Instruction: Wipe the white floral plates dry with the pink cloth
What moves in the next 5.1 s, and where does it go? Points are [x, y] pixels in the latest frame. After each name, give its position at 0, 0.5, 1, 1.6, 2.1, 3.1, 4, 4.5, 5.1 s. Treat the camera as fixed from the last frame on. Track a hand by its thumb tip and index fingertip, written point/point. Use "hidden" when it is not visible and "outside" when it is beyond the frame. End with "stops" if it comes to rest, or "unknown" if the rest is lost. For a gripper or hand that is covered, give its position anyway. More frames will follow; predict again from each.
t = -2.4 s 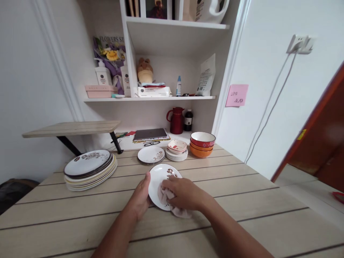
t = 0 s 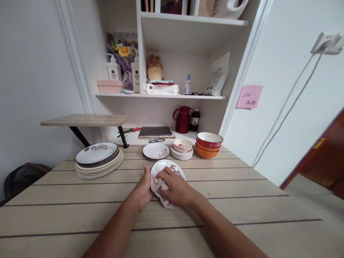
white floral plate: [168, 179] [168, 180] [169, 182] [167, 179] [168, 183] [170, 193] [169, 183] [167, 182] [164, 177]
pink cloth: [161, 190] [179, 185] [164, 167] [160, 181] [177, 190] [179, 192] [173, 180] [161, 181] [157, 188]
left hand: [149, 165]/[165, 168] [155, 166]/[164, 167] [158, 167]/[164, 166] [149, 165]/[165, 166] [153, 166]/[165, 169] [155, 165]/[169, 172] [152, 166]/[164, 168] [153, 166]/[164, 168] [148, 165]/[163, 167]
right hand: [161, 193]/[158, 183] [177, 185]/[177, 177] [168, 172]/[165, 161] [159, 184]/[155, 172] [172, 179]/[174, 176] [176, 184]/[175, 180] [170, 174]/[170, 171] [159, 176]/[159, 171] [156, 182]/[154, 178]

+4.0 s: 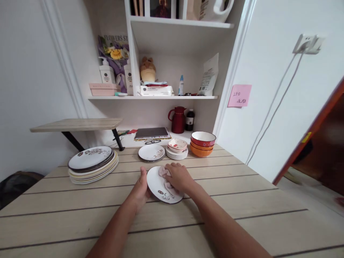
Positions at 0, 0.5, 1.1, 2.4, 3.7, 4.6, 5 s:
white floral plate: [164, 184] [162, 183] [159, 178] [163, 185] [162, 181] [162, 183] [158, 177]
pink cloth: [168, 181] [157, 183] [153, 190] [155, 172] [161, 196] [154, 173] [166, 176]
right hand: [165, 175]/[166, 172] [154, 178]/[155, 173] [151, 184]/[149, 180] [156, 169]/[158, 165] [172, 200]/[157, 199] [160, 181]/[150, 170] [174, 179]/[166, 176]

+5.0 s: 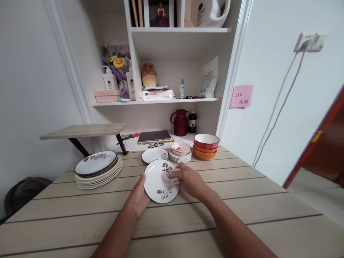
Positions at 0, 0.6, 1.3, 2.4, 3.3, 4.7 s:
white floral plate: [162, 181] [164, 182] [162, 181] [171, 196] [167, 191] [172, 187]
pink cloth: [170, 180] [161, 200] [177, 161] [175, 170] [176, 170] [181, 163]
left hand: [147, 172]/[157, 170] [150, 172]/[161, 171] [150, 174]/[153, 170] [160, 181]/[162, 174] [159, 182]/[161, 176] [162, 179]/[160, 170]
right hand: [178, 183]/[169, 181] [169, 200]/[160, 205] [175, 166]/[172, 158] [172, 177]/[169, 167] [178, 184]/[168, 164] [176, 170]/[173, 160]

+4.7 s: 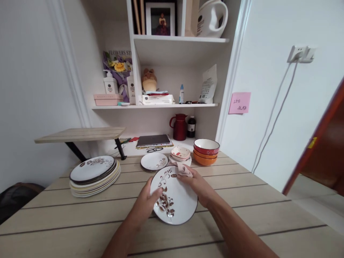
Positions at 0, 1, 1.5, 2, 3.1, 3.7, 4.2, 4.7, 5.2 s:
white floral plate: [174, 195] [170, 193] [170, 197] [167, 193] [160, 188] [167, 193] [166, 192] stops
pink cloth: [183, 169] [186, 167] [190, 161] [173, 183] [170, 187] [170, 174] [157, 197] [172, 179] [155, 193]
left hand: [163, 187]/[161, 176] [156, 181]/[163, 178] [159, 184]/[166, 182] [157, 182]/[163, 179] [145, 179]/[159, 175] [150, 180]/[165, 178] stops
right hand: [177, 176]/[174, 165] [180, 170]/[181, 164] [196, 159]/[197, 157] [178, 188]/[173, 181] [177, 195]/[169, 187] [172, 183]/[168, 177] [165, 203]/[156, 197] [178, 184]/[174, 180] [162, 200]/[158, 192]

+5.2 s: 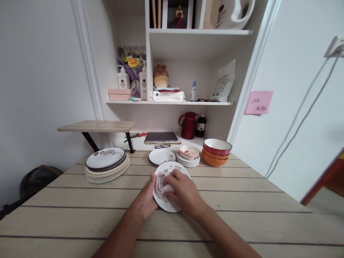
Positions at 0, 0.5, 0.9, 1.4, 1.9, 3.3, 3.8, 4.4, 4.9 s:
white floral plate: [172, 186] [171, 186] [177, 195] [178, 184] [170, 172] [166, 171] [182, 190] [169, 174] [171, 177]
pink cloth: [162, 186] [179, 185] [178, 176] [190, 169] [184, 173] [178, 173] [174, 167] [168, 188] [183, 168]
left hand: [157, 173]/[171, 173] [156, 173]/[169, 171] [159, 176]/[174, 176] [148, 168]/[158, 163] [169, 179]/[167, 169] [157, 171]/[159, 163] [171, 181]/[176, 175] [160, 174]/[165, 166] [160, 175]/[165, 167]
right hand: [169, 194]/[166, 186] [187, 193]/[180, 187] [181, 184]/[180, 177] [184, 173]/[190, 170] [180, 173]/[183, 171] [183, 179]/[181, 177] [181, 174]/[175, 170] [175, 191]/[170, 186] [190, 175]/[185, 170]

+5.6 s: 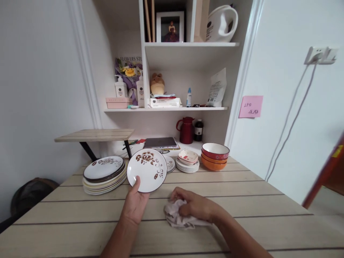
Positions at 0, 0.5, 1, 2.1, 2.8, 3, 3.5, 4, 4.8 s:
white floral plate: [147, 171] [152, 174] [154, 177] hidden [162, 162] stops
pink cloth: [179, 215] [176, 212] [176, 211] [177, 212] [178, 211] [178, 211] [176, 209] stops
left hand: [141, 177]/[137, 166] [147, 178]/[145, 169] [148, 178]/[148, 173] unknown
right hand: [185, 215]/[171, 202] [178, 206]/[170, 179] [177, 202]/[170, 178] [178, 206]/[167, 184] [179, 203]/[166, 189] [179, 202]/[166, 193] [176, 199]/[166, 192] [175, 197]/[167, 192] [174, 197]/[166, 195]

